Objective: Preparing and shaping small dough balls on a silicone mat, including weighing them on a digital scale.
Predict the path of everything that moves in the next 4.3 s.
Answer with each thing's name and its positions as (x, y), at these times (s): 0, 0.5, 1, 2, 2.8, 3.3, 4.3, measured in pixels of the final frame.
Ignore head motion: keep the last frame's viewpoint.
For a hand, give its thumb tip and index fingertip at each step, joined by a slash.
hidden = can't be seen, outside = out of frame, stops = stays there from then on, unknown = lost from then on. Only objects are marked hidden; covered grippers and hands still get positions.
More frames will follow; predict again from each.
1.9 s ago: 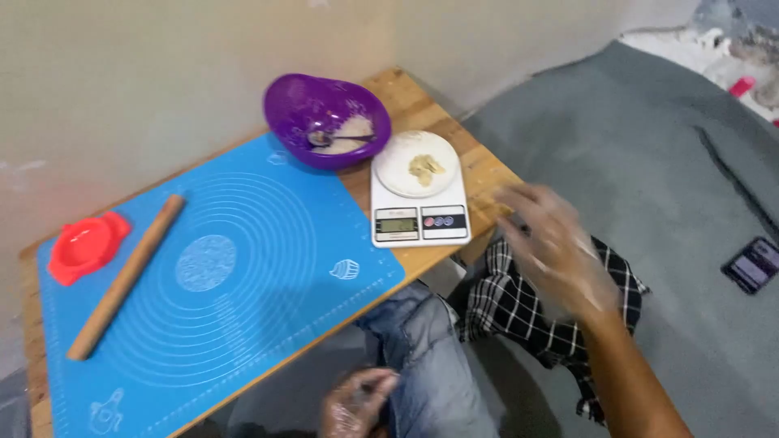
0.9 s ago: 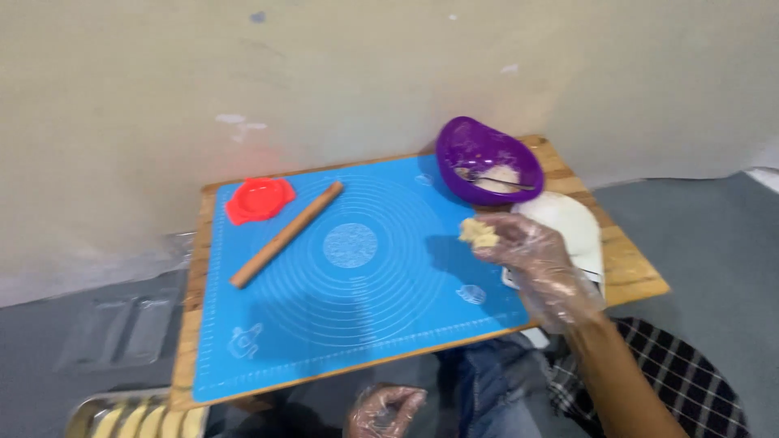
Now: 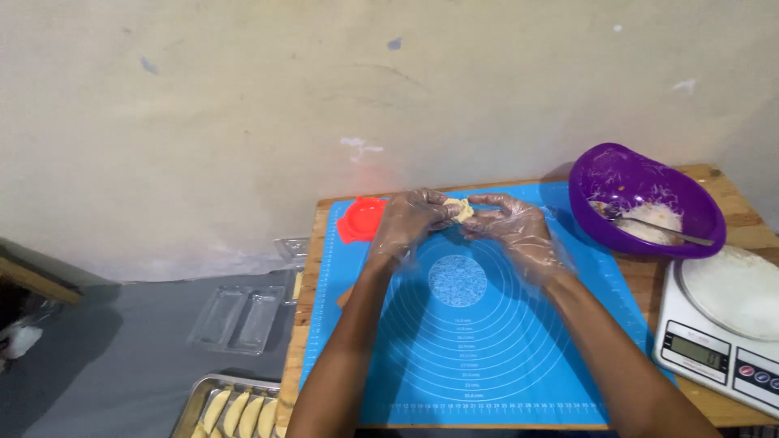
small pale dough piece: (459, 211) (476, 220) (458, 227) (466, 224) (457, 224) (458, 225) (461, 231)
left hand: (456, 209)/(451, 201) (472, 208)/(473, 213) (460, 211)/(458, 213) (457, 196)/(459, 219) (458, 209)/(458, 216) (451, 201)/(450, 215) (454, 212)/(456, 221)
right hand: (464, 225)/(472, 195) (468, 223)/(476, 215) (445, 232)/(461, 215) (460, 226)/(468, 220) (447, 239)/(461, 199) (455, 233)/(459, 215) (455, 238)/(459, 216)

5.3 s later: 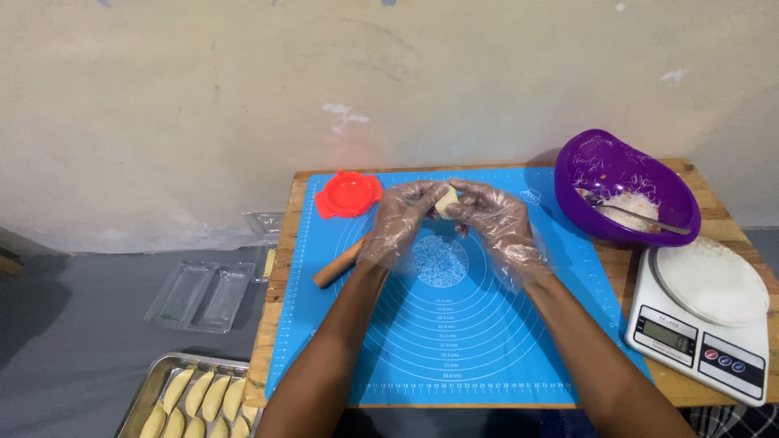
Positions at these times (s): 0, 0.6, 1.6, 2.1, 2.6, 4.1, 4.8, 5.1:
small pale dough piece: (446, 201) (456, 194) (455, 193) (459, 193) (455, 207) (459, 203) (457, 200) (467, 198)
left hand: (444, 185)/(444, 194) (460, 186)/(457, 194) (444, 192)/(433, 194) (453, 188)/(450, 161) (459, 191)/(450, 186) (460, 182)/(457, 204) (456, 184)/(456, 174) (480, 198)/(467, 194)
right hand: (443, 212)/(454, 183) (453, 188)/(454, 188) (438, 204)/(460, 173) (460, 193)/(477, 187) (451, 205)/(451, 191) (453, 189)/(456, 196) (456, 192)/(463, 190) (470, 181)/(470, 186)

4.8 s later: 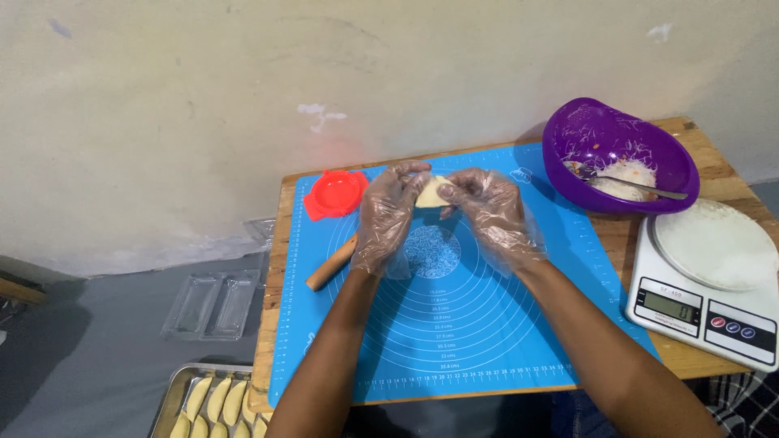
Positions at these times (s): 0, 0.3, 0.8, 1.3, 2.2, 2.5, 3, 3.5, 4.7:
left hand: (431, 176)/(431, 165) (455, 189)/(445, 185) (428, 179)/(416, 198) (450, 182)/(443, 188) (438, 188)/(426, 167) (425, 178)/(422, 158) (444, 188)/(438, 179) (433, 188)/(423, 199) (429, 176)/(436, 173)
right hand: (430, 185)/(438, 182) (443, 173)/(444, 177) (431, 189)/(434, 185) (451, 173)/(446, 182) (444, 183)/(443, 190) (419, 207)/(442, 162) (438, 186)/(434, 193) (408, 206)/(423, 179) (439, 199)/(442, 196)

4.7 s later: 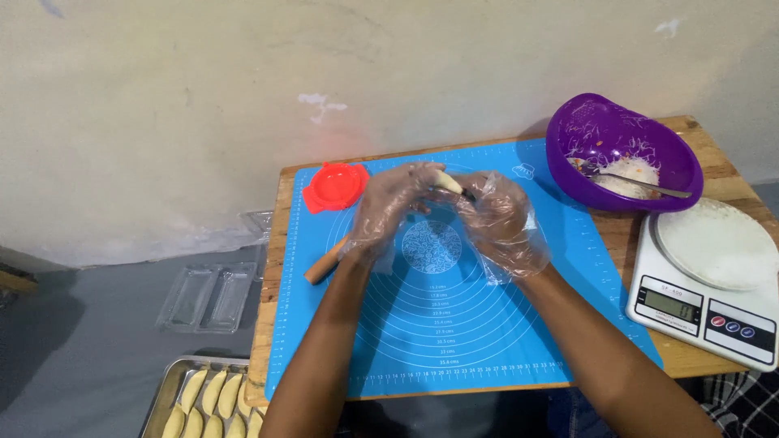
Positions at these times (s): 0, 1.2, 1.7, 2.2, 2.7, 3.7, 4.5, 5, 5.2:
small pale dough piece: (447, 183) (434, 184) (433, 184) (436, 193) (435, 186) (442, 186) (430, 189) (447, 178) (441, 180)
left hand: (435, 168)/(442, 165) (433, 172)/(431, 170) (432, 175)/(432, 175) (445, 182)/(443, 183) (439, 175)/(435, 186) (441, 176)/(441, 184) (432, 171)/(430, 179) (450, 174)/(445, 177) (432, 173)/(439, 173)
right hand: (444, 193)/(447, 189) (431, 192)/(440, 176) (431, 197)/(441, 169) (429, 200)/(437, 190) (419, 202)/(440, 163) (429, 192)/(442, 172) (425, 197)/(430, 187) (439, 186)/(453, 182) (440, 189)/(447, 190)

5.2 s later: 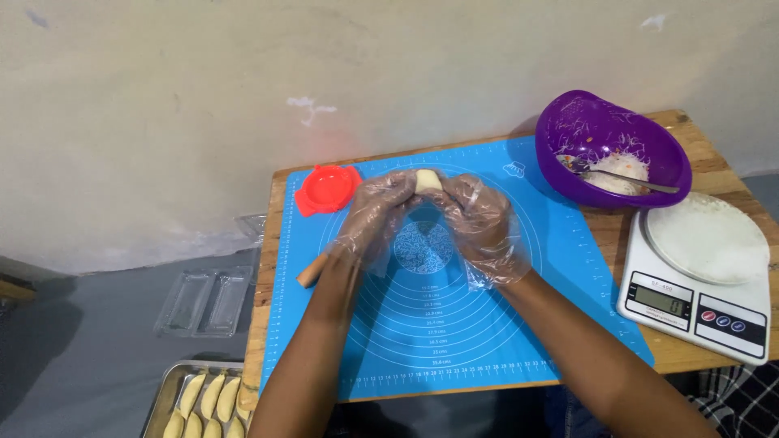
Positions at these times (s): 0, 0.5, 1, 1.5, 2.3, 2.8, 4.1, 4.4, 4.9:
small pale dough piece: (427, 181) (430, 198) (430, 190) (435, 189) (425, 188) (425, 187) (420, 184) (425, 189) (427, 183)
left hand: (418, 175)/(425, 175) (436, 187)/(434, 198) (429, 177)/(425, 194) (427, 178)/(432, 186) (423, 174)/(420, 199) (422, 164)/(420, 194) (418, 168)/(418, 176) (425, 172)/(427, 182) (421, 172)/(420, 179)
right hand: (427, 190)/(435, 191) (414, 209)/(431, 204) (412, 201)/(432, 158) (422, 197)/(431, 180) (419, 198)/(429, 181) (420, 197)/(436, 179) (414, 199)/(430, 161) (422, 198)/(429, 179) (417, 193)/(435, 172)

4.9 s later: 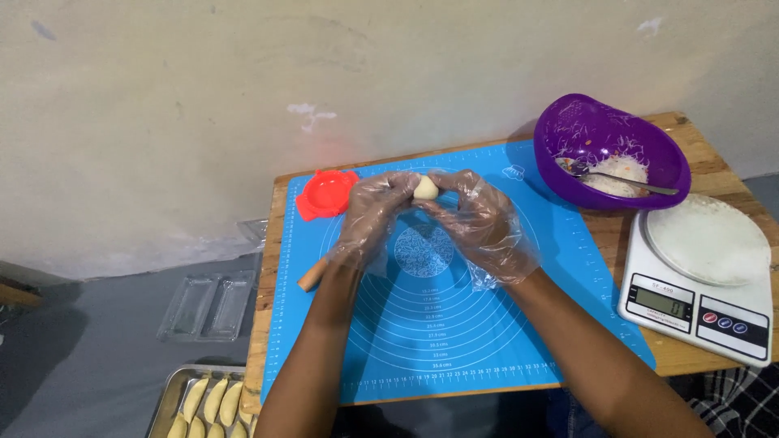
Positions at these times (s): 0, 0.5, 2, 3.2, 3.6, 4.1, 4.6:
small pale dough piece: (425, 187) (426, 188) (428, 190) (423, 201) (422, 204) (415, 210) (423, 202)
left hand: (419, 176)/(417, 184) (427, 177)/(428, 184) (422, 182)/(422, 189) (423, 192)/(420, 204) (441, 209)/(436, 207) (433, 221)/(430, 217) (424, 199)/(424, 196)
right hand: (415, 197)/(432, 176) (421, 198)/(430, 182) (414, 197)/(431, 182) (404, 207)/(416, 185) (411, 207)/(414, 198) (406, 223)/(406, 202) (412, 218)/(419, 189)

